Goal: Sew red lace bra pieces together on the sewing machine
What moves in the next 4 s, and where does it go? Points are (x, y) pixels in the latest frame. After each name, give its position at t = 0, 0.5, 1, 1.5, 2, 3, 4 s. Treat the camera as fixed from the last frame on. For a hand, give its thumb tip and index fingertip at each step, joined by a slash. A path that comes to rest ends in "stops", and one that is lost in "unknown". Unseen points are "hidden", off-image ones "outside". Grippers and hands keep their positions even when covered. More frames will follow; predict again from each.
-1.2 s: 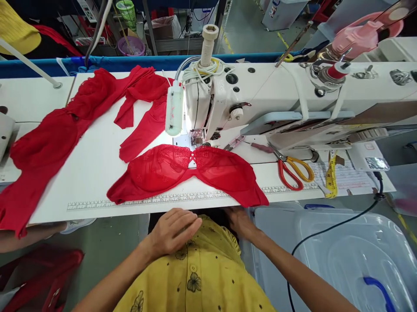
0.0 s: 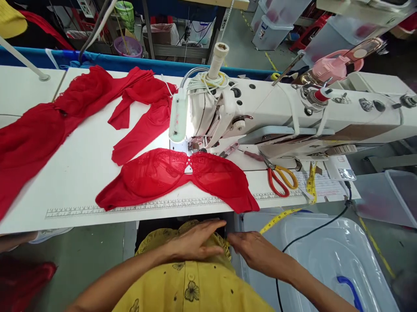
yellow measuring tape: (275, 220) (230, 225) (198, 213) (190, 179) (199, 169) (194, 178) (194, 177)
left hand: (221, 252)/(226, 228) (216, 252)/(212, 259) (194, 211)/(185, 226) (181, 192)/(183, 184) (180, 190)/(183, 183) (180, 189)/(184, 182) (180, 189)/(188, 178)
right hand: (242, 244)/(234, 248) (230, 255)/(220, 239) (202, 213)/(198, 217) (199, 177)/(200, 186) (203, 175)/(199, 175) (202, 178)/(197, 176) (203, 178)/(197, 178)

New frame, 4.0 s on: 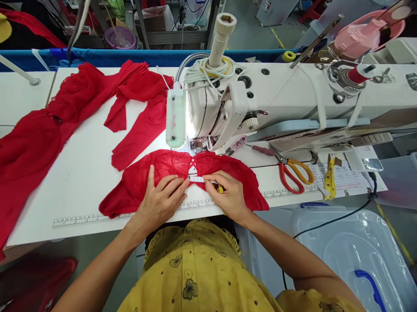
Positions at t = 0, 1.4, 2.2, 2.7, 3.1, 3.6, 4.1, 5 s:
left hand: (184, 193)/(192, 181) (189, 180)/(193, 167) (191, 177)/(191, 159) (190, 176)/(194, 165) (190, 176)/(192, 162) (191, 177)/(193, 166) (190, 176)/(192, 163) (191, 178)/(190, 157)
right hand: (209, 180)/(201, 180) (201, 182)/(194, 179) (197, 178)/(194, 160) (197, 178)/(196, 166) (197, 179)/(195, 167) (197, 180)/(195, 163) (197, 178)/(193, 161) (196, 187)/(195, 158)

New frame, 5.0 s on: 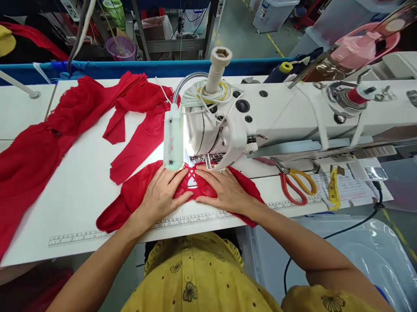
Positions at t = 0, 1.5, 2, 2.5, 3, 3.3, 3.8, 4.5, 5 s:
red lace bra: (190, 179) (192, 187) (181, 214) (172, 226) (176, 223) (177, 223) (179, 220) (175, 226) (174, 228)
left hand: (190, 191)/(189, 170) (188, 190)/(189, 175) (179, 188)/(179, 191) (162, 217)/(170, 213) (171, 216)/(177, 224) (172, 217)/(178, 222) (174, 214)/(180, 219) (173, 213)/(176, 215) (177, 218)/(174, 219)
right hand: (196, 200)/(195, 171) (214, 175)/(209, 166) (193, 250)/(192, 241) (192, 212)/(183, 212) (194, 220)/(187, 220) (191, 221)/(188, 218) (196, 224)/(196, 231) (193, 215)/(190, 221) (189, 212)/(184, 214)

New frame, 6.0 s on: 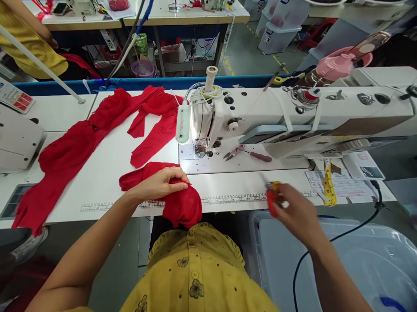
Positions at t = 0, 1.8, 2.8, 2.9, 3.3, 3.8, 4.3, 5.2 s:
red lace bra: (177, 195) (173, 202) (169, 191) (170, 188) (166, 179) (172, 180) (168, 175) (172, 174)
scissors with red and yellow handles: (273, 196) hidden (290, 178) stops
left hand: (189, 186)/(187, 189) (190, 185)/(189, 186) (191, 165)/(189, 169) (184, 166)/(182, 170) (186, 157)/(183, 160) (192, 156)/(189, 153) (191, 166)/(195, 160) (193, 165)/(197, 158)

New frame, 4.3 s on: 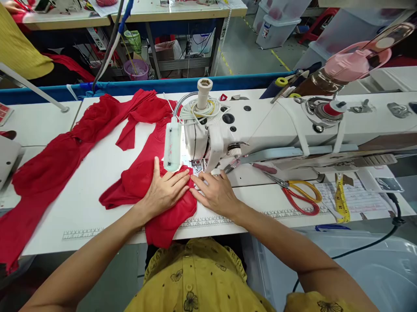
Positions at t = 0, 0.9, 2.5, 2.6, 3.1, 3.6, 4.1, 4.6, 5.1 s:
red lace bra: (160, 195) (165, 194) (163, 187) (158, 190) (154, 194) (182, 201) (180, 193) (181, 191) (182, 189)
left hand: (186, 184)/(190, 176) (189, 182)/(193, 173) (177, 174)/(188, 169) (175, 183)/(186, 177) (145, 182)/(150, 169) (175, 208)/(184, 201) (179, 201)/(183, 187) (178, 201)/(181, 184) (178, 196)/(183, 188)
right hand: (192, 186)/(192, 175) (202, 184)/(195, 186) (209, 179)/(195, 174) (209, 179)/(197, 175) (158, 223)/(156, 226) (232, 211)/(216, 207) (187, 198)/(182, 191) (183, 201)/(184, 183) (188, 190)/(186, 190)

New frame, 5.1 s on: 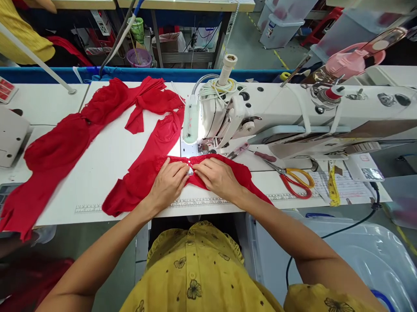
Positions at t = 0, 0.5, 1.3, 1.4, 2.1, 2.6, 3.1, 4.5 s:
red lace bra: (190, 171) (189, 172) (189, 169) (190, 169) (186, 173) (186, 174) (187, 173) outside
left hand: (187, 176)/(191, 170) (182, 174)/(188, 170) (186, 173)/(192, 166) (186, 173)/(191, 167) (185, 159)/(183, 160) (185, 155)/(183, 158) (181, 173)/(187, 167) (374, 233)/(413, 240)
right hand: (197, 171)/(194, 172) (207, 165)/(207, 173) (194, 166)/(189, 160) (194, 166)/(190, 161) (190, 172)/(184, 168) (191, 173)/(183, 168) (191, 174)/(189, 162) outside

